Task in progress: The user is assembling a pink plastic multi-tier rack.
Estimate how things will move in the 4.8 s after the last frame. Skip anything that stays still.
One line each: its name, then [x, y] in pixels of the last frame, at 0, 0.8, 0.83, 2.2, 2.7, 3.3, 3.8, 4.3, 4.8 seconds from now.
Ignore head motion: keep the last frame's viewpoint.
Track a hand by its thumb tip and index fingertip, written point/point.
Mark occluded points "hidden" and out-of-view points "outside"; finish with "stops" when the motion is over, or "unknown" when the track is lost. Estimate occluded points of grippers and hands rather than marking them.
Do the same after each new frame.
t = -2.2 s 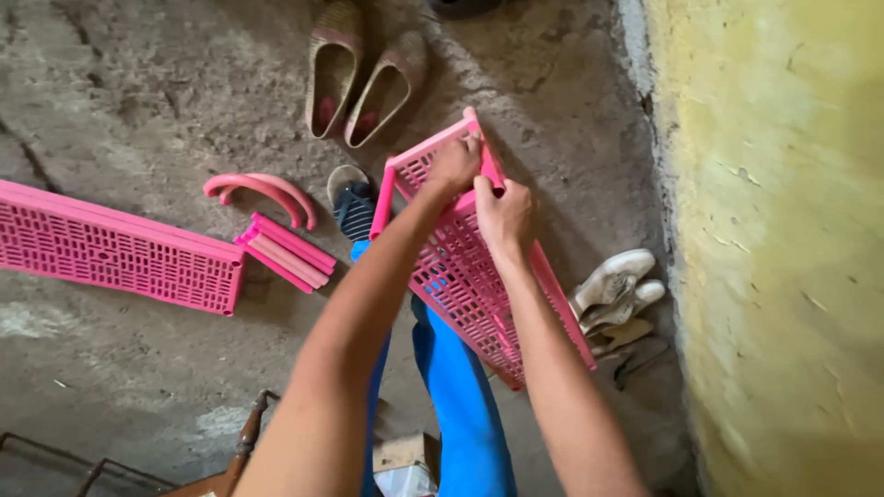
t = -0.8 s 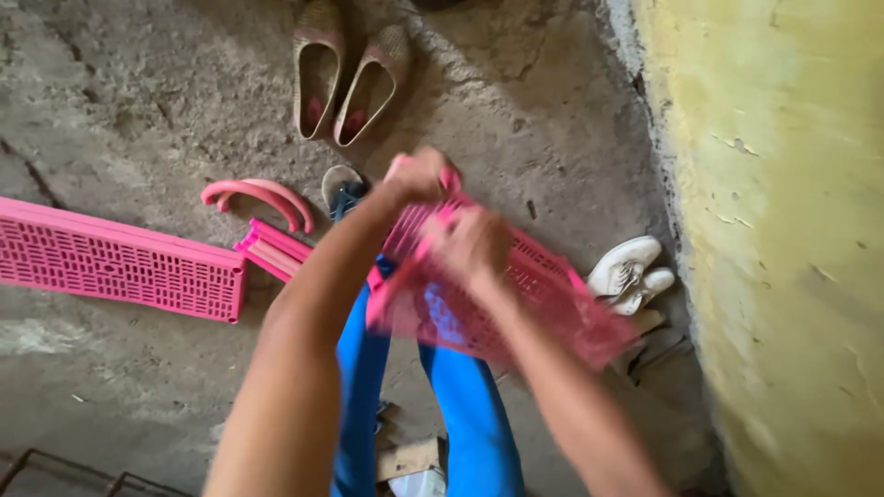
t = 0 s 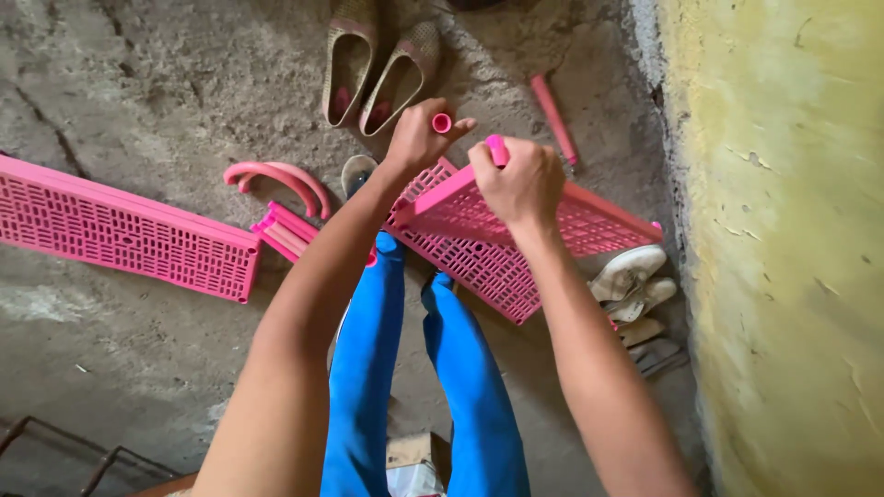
pink perforated shelf panel: [532, 218] [493, 202] [492, 208] outside [67, 402] outside [63, 237] [72, 222] [65, 224]
pink plastic tube: [442, 124] [400, 134] [397, 130] hidden hidden hidden hidden hidden hidden
left hand: [475, 126]/[445, 127] [386, 129]/[376, 118] [387, 130]/[377, 119] [293, 243]/[313, 228] [235, 269]/[280, 264] [107, 297]/[149, 270] [137, 225]/[168, 215] [167, 208]/[175, 216] [225, 222]/[231, 222]
right hand: [486, 142]/[496, 176] [493, 121]/[522, 153] [491, 124]/[521, 154] outside/[97, 282] outside/[59, 156] [185, 228]/[170, 212] [208, 179]/[182, 163] [204, 185]/[177, 165] [286, 214]/[287, 206]

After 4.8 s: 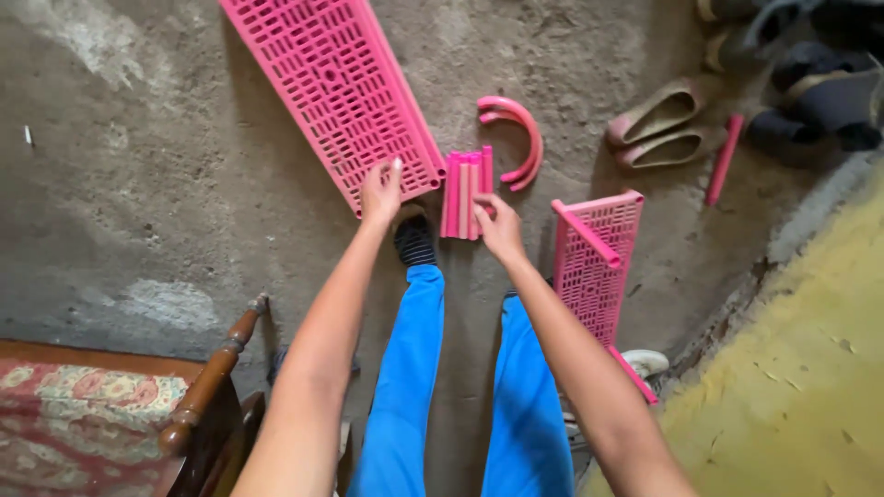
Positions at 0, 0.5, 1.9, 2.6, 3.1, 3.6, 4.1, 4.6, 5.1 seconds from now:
pink perforated shelf panel: [594, 276] [594, 276] [617, 300] [611, 276] [617, 277] [634, 305] [650, 295] stops
pink plastic tube: [633, 374] [633, 374] [690, 436] [669, 406] [708, 422] [731, 427] [719, 415] [848, 426] [674, 257]
pink plastic tube: [587, 233] [587, 233] [598, 251] [633, 226] [634, 229] [649, 259] [651, 251] stops
left hand: [396, 160]/[386, 158] [490, 216]/[486, 226] [606, 262]/[590, 264] [657, 240]/[634, 234] [663, 245]/[643, 236] [678, 289]/[671, 269] [696, 335]/[693, 317] [709, 353]/[694, 340] [507, 244]/[496, 238]
right hand: [477, 208]/[476, 198] [532, 283]/[527, 278] [646, 430]/[642, 430] [629, 390]/[620, 399] [653, 417]/[661, 411] [656, 400]/[660, 403] [650, 377]/[643, 379] [734, 366]/[718, 367] [595, 247]/[597, 241]

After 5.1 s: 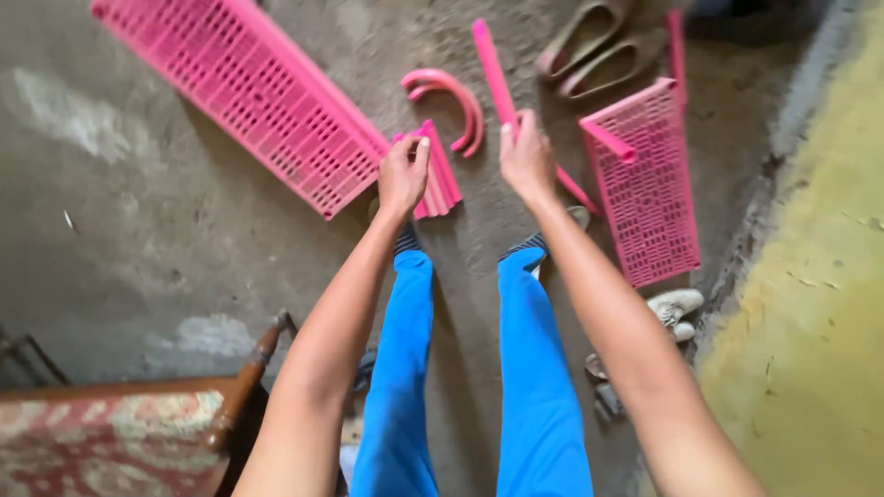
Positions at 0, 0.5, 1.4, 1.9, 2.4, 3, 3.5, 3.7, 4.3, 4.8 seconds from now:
pink plastic tube: [496, 80] [440, 130] [453, 138] [453, 138] [453, 138] hidden hidden hidden hidden hidden
pink plastic tube: [573, 188] [573, 188] [573, 188] [579, 175] [551, 172] [480, 145] [475, 160] stops
pink plastic tube: [608, 141] [608, 141] [608, 141] [608, 141] [608, 141] [608, 141] [608, 141] [608, 141] [658, 110] [660, 114]
left hand: [427, 139]/[425, 140] [399, 186]/[400, 191] [440, 164]/[439, 173] [490, 157]/[487, 164] [466, 161]/[464, 166] [439, 170]/[440, 178] [448, 173]/[449, 183] [460, 173]/[461, 182] [617, 149]/[624, 148] [644, 137]/[653, 138]
right hand: [509, 121]/[517, 118] [462, 177]/[473, 170] [536, 172]/[542, 165] [563, 175]/[576, 160] [527, 171]/[533, 169] [487, 165]/[484, 142] [478, 172]/[482, 167] [510, 184]/[510, 185] [649, 105]/[644, 119] [652, 135]/[645, 145]

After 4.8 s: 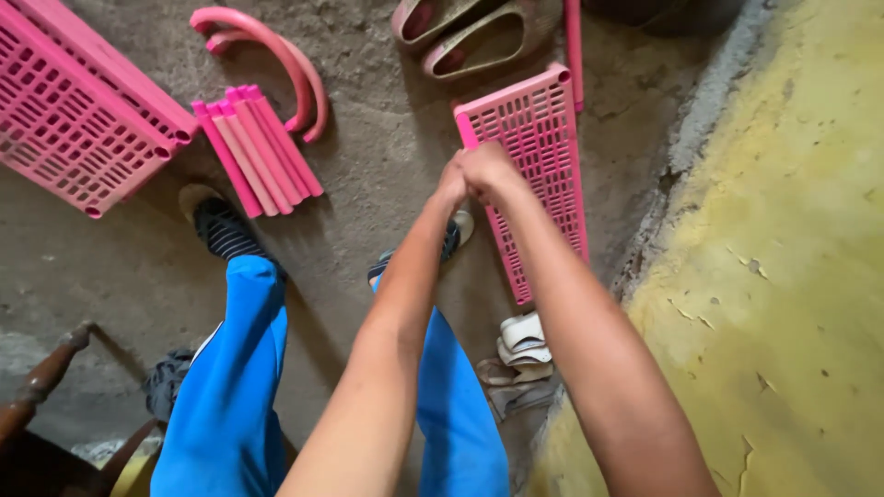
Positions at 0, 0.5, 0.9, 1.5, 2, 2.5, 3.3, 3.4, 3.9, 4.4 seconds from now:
pink plastic tube: [470, 138] [447, 142] [359, 112] [306, 111] [311, 128] hidden hidden hidden hidden hidden
pink plastic tube: [575, 48] [575, 48] [575, 48] [575, 48] [575, 48] [575, 48] [560, 14] [569, 17] [568, 51] [350, 112]
left hand: [472, 151]/[482, 152] [419, 142]/[425, 141] [296, 137]/[307, 138] [234, 149]/[245, 154] [245, 167]/[251, 174] [290, 154]/[295, 167] [431, 117]/[429, 127] [423, 128]/[422, 138] [428, 144]/[431, 153] [304, 165]/[314, 170]
right hand: [465, 158]/[459, 170] [453, 170]/[474, 168] [374, 152]/[393, 144] [315, 148]/[330, 134] [325, 157]/[337, 138] [420, 127]/[428, 115] [567, 12]/outside [578, 12]/outside [580, 44]/[584, 13] [324, 124]/[329, 108]

